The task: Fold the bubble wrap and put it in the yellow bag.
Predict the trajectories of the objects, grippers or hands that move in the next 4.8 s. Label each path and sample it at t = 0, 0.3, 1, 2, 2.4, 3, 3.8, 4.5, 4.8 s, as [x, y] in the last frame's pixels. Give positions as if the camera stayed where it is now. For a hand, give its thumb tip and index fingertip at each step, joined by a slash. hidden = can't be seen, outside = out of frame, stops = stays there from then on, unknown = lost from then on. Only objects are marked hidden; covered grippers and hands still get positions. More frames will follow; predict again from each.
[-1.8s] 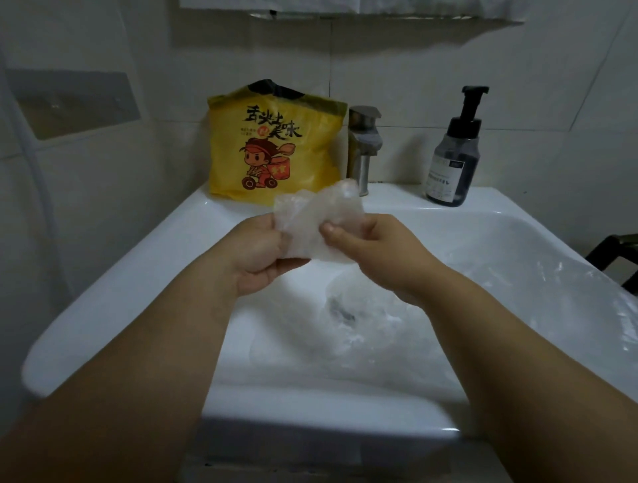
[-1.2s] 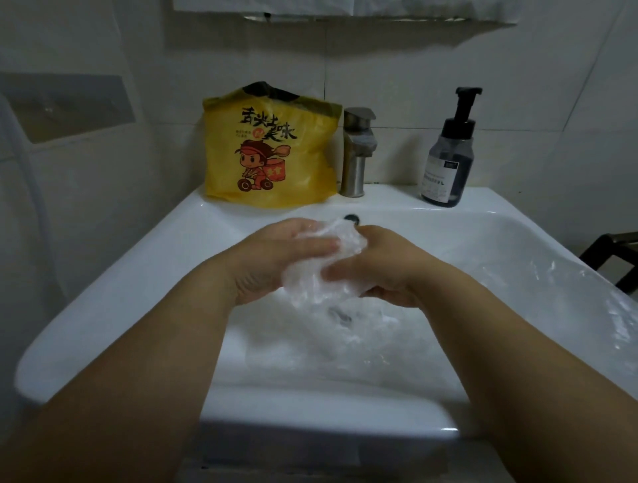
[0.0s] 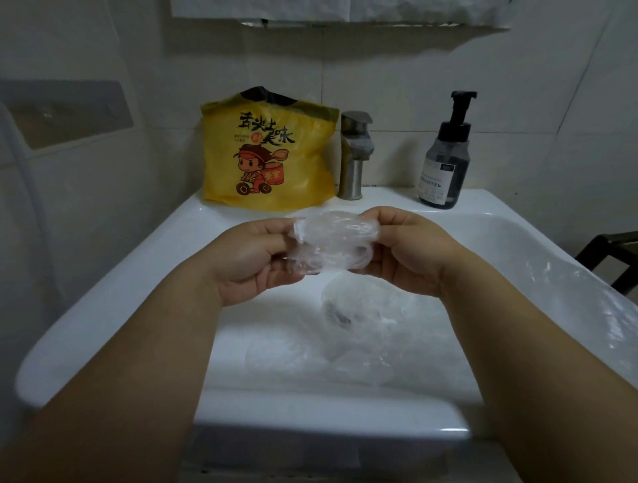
clear bubble wrap piece: [334, 242] [327, 243] [325, 246] [297, 208] [303, 221] [331, 230] [331, 244] [296, 221] [304, 237]
left hand: [302, 246]/[321, 232] [301, 240]/[315, 233] [314, 258]/[324, 228] [345, 209]/[357, 233] [297, 185]/[307, 210] [309, 229]/[323, 222] [314, 245]/[316, 233] [302, 193]/[337, 214] [294, 202]/[291, 228]
right hand: [350, 235]/[350, 228] [360, 200]/[332, 226] [340, 267]/[332, 221] [318, 231]/[314, 247] [314, 234]/[316, 251] [350, 236]/[334, 223] [350, 249]/[341, 242] [312, 236]/[311, 252] [324, 245]/[324, 260]

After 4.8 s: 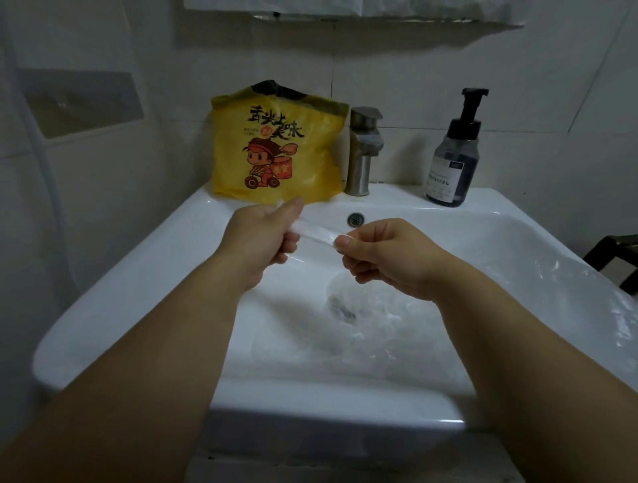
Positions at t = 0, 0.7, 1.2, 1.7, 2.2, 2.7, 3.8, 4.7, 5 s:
clear bubble wrap piece: [313, 231] [303, 166] [275, 60] [258, 87] hidden hidden hidden hidden hidden
clear bubble wrap piece: hidden hidden hidden hidden hidden hidden [341, 220] [334, 248] [350, 238]
left hand: [303, 196]/[300, 221] [266, 144]/[282, 152] [237, 49]/[245, 54] [232, 105]/[243, 96] [228, 92]/[237, 88] [287, 145]/[293, 140] [329, 205]/[332, 208] [350, 258]/[320, 216] [349, 231]/[316, 209]
right hand: [333, 239]/[332, 254] [335, 170]/[326, 184] [309, 51]/[302, 58] [273, 68]/[267, 72] [284, 90]/[270, 92] [342, 131]/[323, 131] [354, 207]/[359, 212] [347, 213]/[340, 214] [391, 193]/[374, 197]

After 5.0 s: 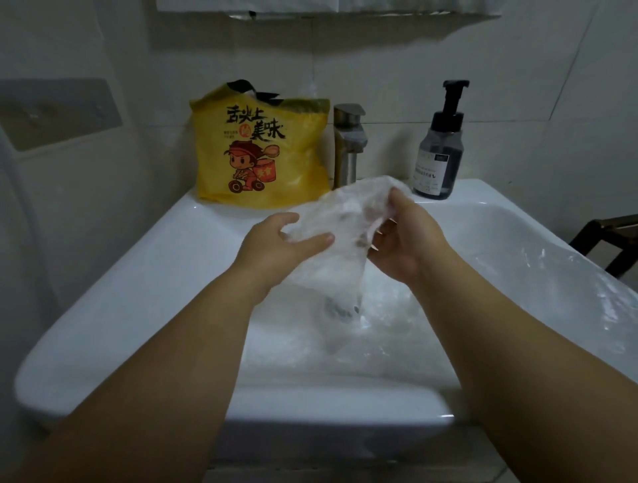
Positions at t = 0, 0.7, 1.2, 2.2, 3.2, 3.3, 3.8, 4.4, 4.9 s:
clear bubble wrap piece: [339, 237] [338, 190] [345, 256] [326, 231] [333, 214] [334, 219] [350, 250] [337, 212] [341, 253]
left hand: [337, 231]/[304, 210] [316, 202]/[323, 210] [344, 213]/[340, 225] [272, 213]/[275, 185] [283, 202]/[281, 211] [283, 204]/[281, 216] [339, 281]/[336, 271] [340, 252]/[344, 244] [342, 242]/[350, 248]
right hand: [378, 190]/[361, 195] [386, 188]/[357, 197] [368, 189]/[363, 219] [372, 196]/[367, 190] [388, 189]/[378, 192] [390, 184]/[384, 206] [366, 195]/[362, 193] [308, 216]/[290, 234] [346, 194]/[333, 205]

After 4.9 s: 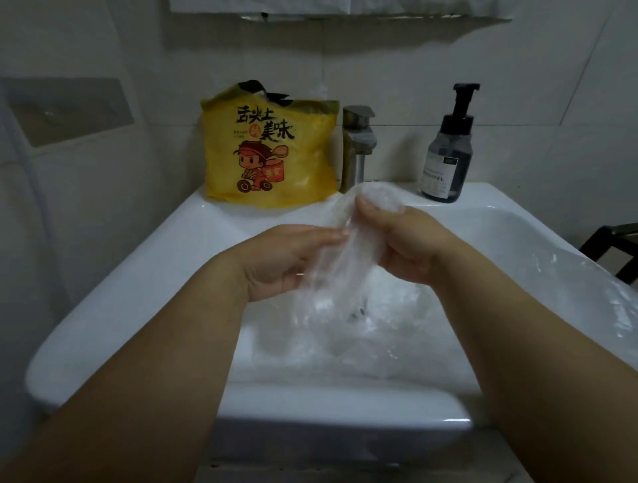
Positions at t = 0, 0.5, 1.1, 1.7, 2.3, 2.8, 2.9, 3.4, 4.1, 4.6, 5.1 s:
clear bubble wrap piece: [349, 254] [302, 230] [336, 219] [317, 227] [346, 223] [334, 246] [331, 244] [328, 221] [333, 225] [334, 233] [333, 216]
left hand: [351, 242]/[358, 250] [302, 217]/[312, 220] [325, 247]/[341, 218] [317, 210]/[319, 207] [319, 223]/[331, 216] [333, 240]/[321, 240] [328, 249]/[324, 233] [321, 220]/[319, 217] [319, 220]/[318, 230] [303, 224]/[324, 228] [318, 208]/[325, 216]
right hand: [355, 195]/[341, 206] [316, 252]/[294, 192] [320, 217]/[322, 229] [315, 230]/[311, 233] [361, 220]/[361, 211] [336, 248]/[336, 233] [338, 258]/[334, 223] [345, 215]/[341, 219] [347, 224]/[343, 228] [352, 238]/[339, 227] [343, 213]/[344, 224]

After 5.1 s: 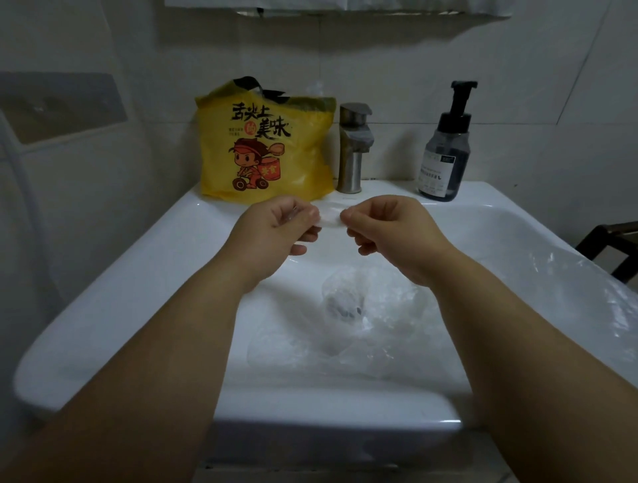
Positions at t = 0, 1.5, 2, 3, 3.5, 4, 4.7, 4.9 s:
clear bubble wrap piece: [329, 214] [323, 204] [302, 205] [333, 228] [280, 200] [301, 217] [269, 89] [264, 57]
left hand: [314, 207]/[321, 214] [304, 196]/[303, 187] [317, 183]/[339, 193] [318, 216]/[322, 223] [339, 182]/[345, 203] [301, 181]/[290, 213] [246, 73]/[247, 81] [232, 47]/[226, 43]
right hand: [339, 212]/[340, 223] [341, 214]/[339, 202] [317, 222]/[311, 227] [349, 216]/[348, 227] [307, 222]/[298, 222] [321, 228]/[316, 228] [295, 92]/[289, 84] [292, 54]/[290, 47]

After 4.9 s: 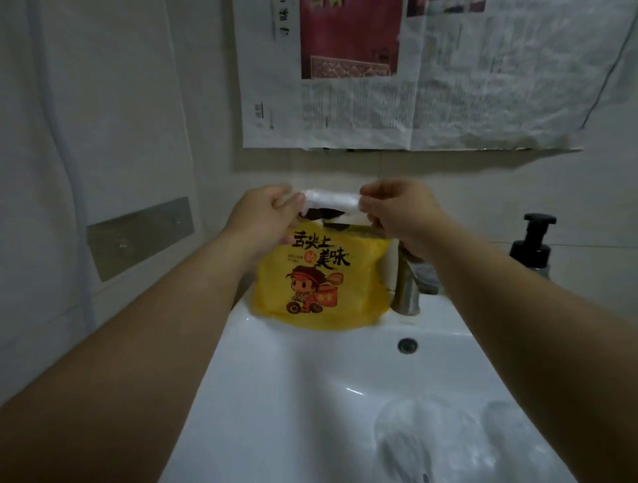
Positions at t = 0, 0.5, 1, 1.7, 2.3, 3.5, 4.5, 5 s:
clear bubble wrap piece: hidden hidden hidden outside [383, 388] [396, 419] [410, 407] [412, 392]
left hand: [302, 195]/[296, 186] [305, 214]/[307, 214] [298, 218]/[288, 191] [389, 431]/[391, 422] [375, 367]/[359, 363] [381, 363]/[406, 379] [392, 378]/[401, 388] [344, 352]/[341, 334]
right hand: [358, 198]/[356, 190] [339, 223]/[332, 231] [356, 193]/[356, 202] outside [450, 349]/[384, 369] [378, 439]/[375, 379] [469, 351]/[439, 362] [467, 362]/[451, 359]

